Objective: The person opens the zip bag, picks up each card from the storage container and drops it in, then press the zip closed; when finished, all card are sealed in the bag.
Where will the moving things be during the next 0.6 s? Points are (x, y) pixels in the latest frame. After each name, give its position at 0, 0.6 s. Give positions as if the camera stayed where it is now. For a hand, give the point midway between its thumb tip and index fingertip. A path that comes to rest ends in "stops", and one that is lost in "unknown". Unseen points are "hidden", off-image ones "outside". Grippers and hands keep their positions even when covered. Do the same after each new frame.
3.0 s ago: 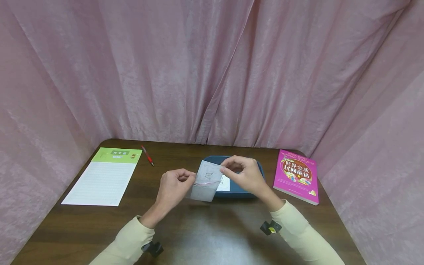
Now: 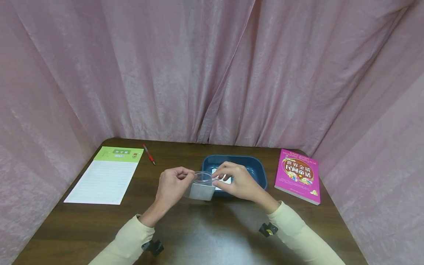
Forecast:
right hand: (211, 180) (222, 168)

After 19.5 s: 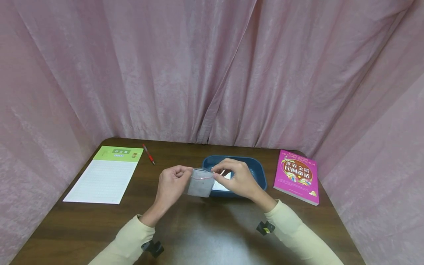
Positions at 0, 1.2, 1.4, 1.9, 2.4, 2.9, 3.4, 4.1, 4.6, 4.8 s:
right hand: (210, 174) (205, 181) (211, 174) (221, 164) (224, 168) (226, 171) (225, 173) (226, 170) (229, 165) (230, 165)

